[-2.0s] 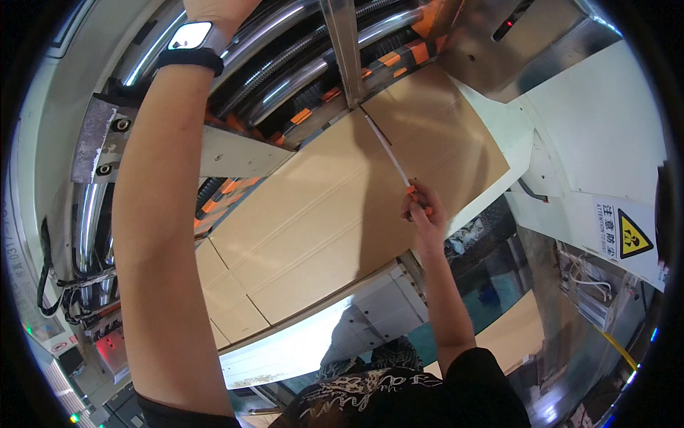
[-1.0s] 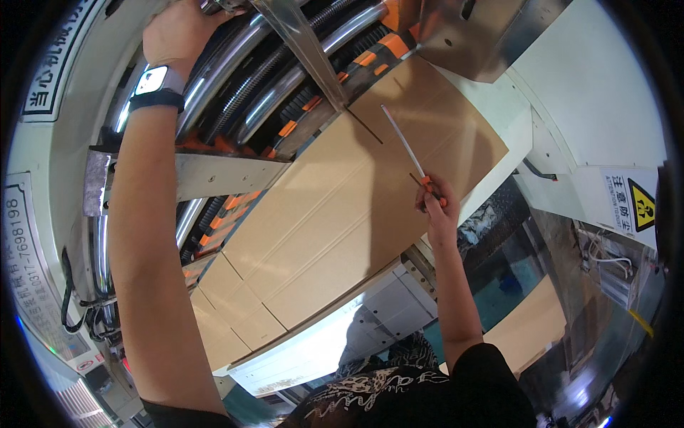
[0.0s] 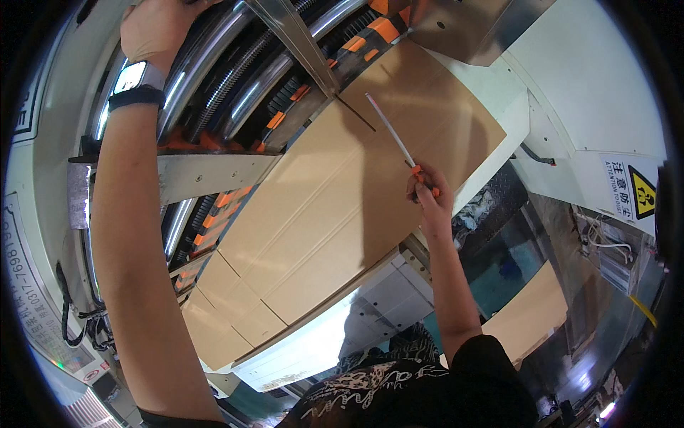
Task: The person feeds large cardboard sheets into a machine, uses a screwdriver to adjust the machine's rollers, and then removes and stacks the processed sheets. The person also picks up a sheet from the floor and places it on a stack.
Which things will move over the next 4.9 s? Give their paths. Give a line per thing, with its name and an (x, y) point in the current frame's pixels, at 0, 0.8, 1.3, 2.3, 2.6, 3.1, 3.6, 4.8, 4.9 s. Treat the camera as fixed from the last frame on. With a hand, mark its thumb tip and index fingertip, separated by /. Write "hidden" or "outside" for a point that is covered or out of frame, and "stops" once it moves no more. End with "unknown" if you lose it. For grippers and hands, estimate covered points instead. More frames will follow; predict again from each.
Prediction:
orange-handled screwdriver: (409, 158) (260, 22) outside outside outside outside outside (222, 34) (221, 33)
left hand: outside (201, 1)/outside outside outside outside outside outside outside outside
right hand: (418, 185)/(416, 164) (297, 62)/(280, 26) (258, 21)/(251, 7) outside outside (283, 42)/outside (255, 18)/outside (198, 69)/(201, 42) (199, 66)/(206, 36)

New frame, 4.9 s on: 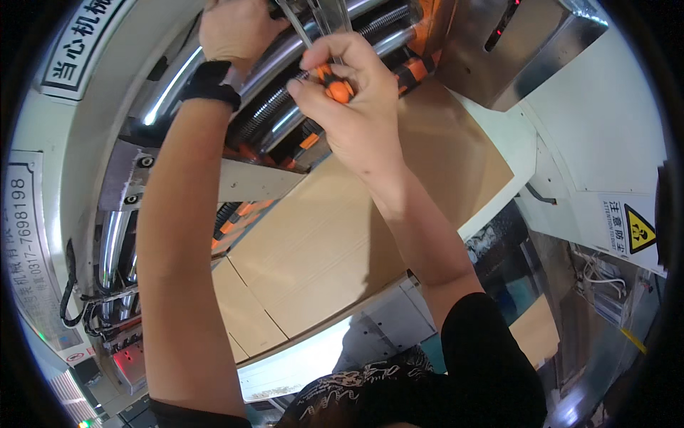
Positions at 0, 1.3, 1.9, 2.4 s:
orange-handled screwdriver: (318, 64) (368, 394) (266, 417) (204, 404)
left hand: outside (364, 408)/(365, 395) (269, 422)/(271, 422) (202, 403)/(203, 400)
right hand: (292, 87)/(306, 63) (362, 395)/(364, 390) (275, 419)/(272, 412) (167, 384)/(164, 378)

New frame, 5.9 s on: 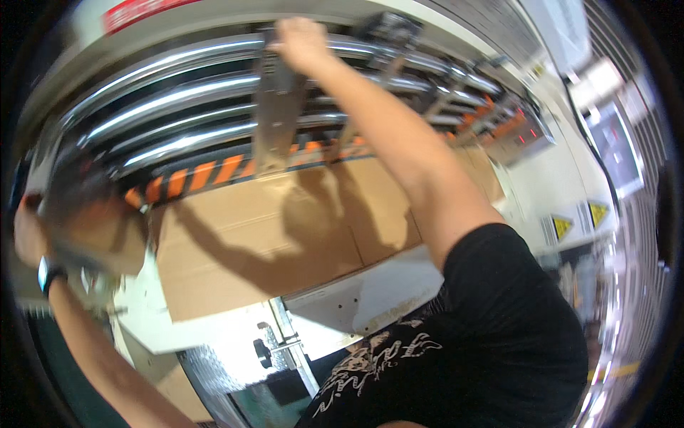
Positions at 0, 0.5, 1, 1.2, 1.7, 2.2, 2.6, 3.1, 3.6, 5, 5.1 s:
orange-handled screwdriver: hidden (173, 397) outside outside hidden outside outside (55, 353) (55, 353) hidden hidden
slotted cardboard sheet: (342, 219) (342, 219) (342, 219) (342, 219) (342, 219) (342, 219) (342, 219) (342, 219) (342, 219) (342, 219) (293, 225)
right hand: (268, 49)/(282, 35) (268, 49)/(276, 33) (273, 34)/(279, 18) (254, 52)/(260, 30) (165, 386)/(162, 380) unknown

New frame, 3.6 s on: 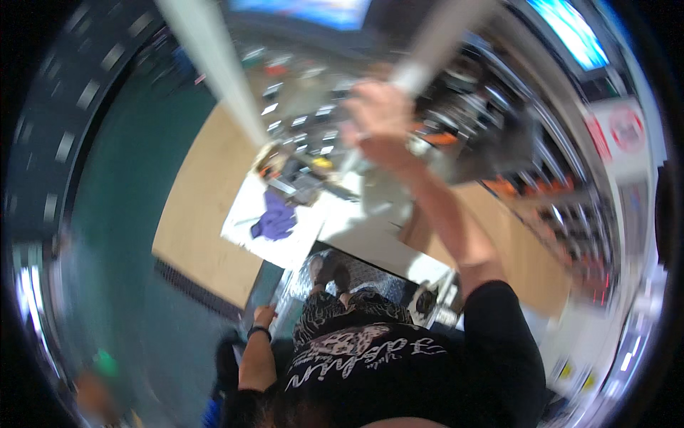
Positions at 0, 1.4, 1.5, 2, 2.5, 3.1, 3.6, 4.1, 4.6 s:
slotted cardboard sheet: (513, 246) (513, 246) (499, 250) (485, 241) (484, 238) (487, 242) (493, 242) (509, 267) (501, 302)
left hand: (274, 305)/(276, 313) (403, 262)/(408, 251) (401, 259)/(407, 247) (386, 224)/(374, 211) (396, 219)/(385, 216) (400, 215)/(391, 216) (403, 210)/(398, 213) (395, 259)/(386, 264) (491, 253)/(483, 250)
right hand: (343, 128)/(346, 109) (395, 347)/(391, 345) (406, 336)/(400, 333) (454, 255)/(451, 257) (455, 260)/(449, 260) (458, 263)/(452, 262) (471, 259)/(468, 257) (470, 298)/(469, 296) (473, 349)/(473, 347)

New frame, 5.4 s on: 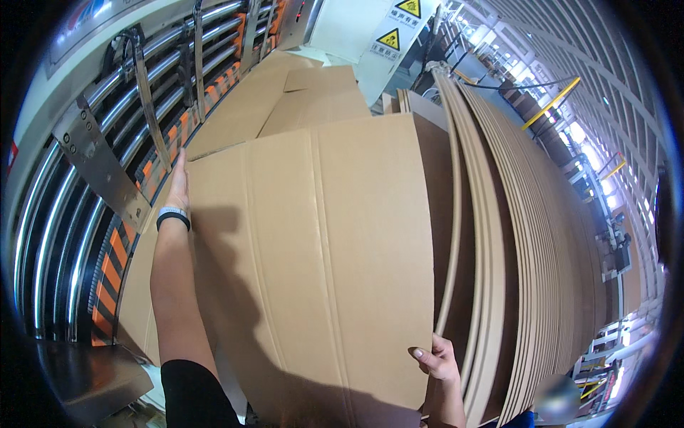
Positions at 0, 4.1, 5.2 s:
slotted cardboard sheet: (315, 214) hidden outside
bundle of plain cardboard sheets: hidden outside (502, 329)

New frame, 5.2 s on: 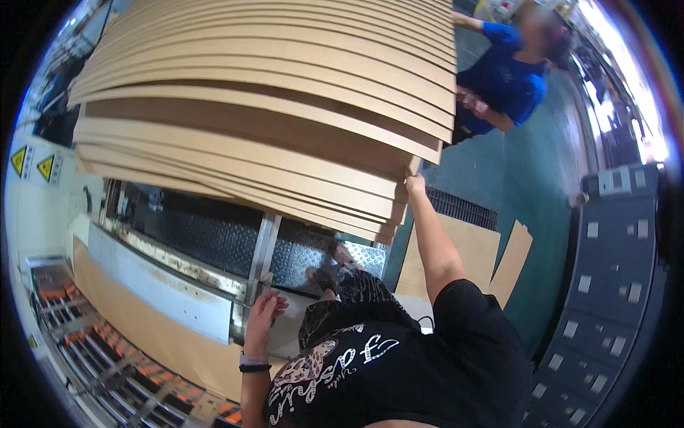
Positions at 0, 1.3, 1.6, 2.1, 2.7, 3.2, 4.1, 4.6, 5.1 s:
bundle of plain cardboard sheets: (246, 160) (238, 195) (225, 205) (279, 193) (356, 185) (351, 165) (160, 385) (162, 420) (204, 411)
left hand: (273, 296)/(279, 293) (243, 307)/(247, 302) (252, 298)/(249, 294) (238, 286)/(239, 288) (285, 94)/(262, 88) (213, 293)/(196, 299) (238, 352)/(243, 352) outside outside
right hand: (407, 169)/(414, 174) (359, 205)/(367, 193) (344, 211)/(362, 196) (335, 215)/(346, 205) (341, 223)/(342, 213) (341, 222)/(345, 211) (307, 233)/(316, 231) (295, 280)/(302, 287) (298, 328)/(303, 338)

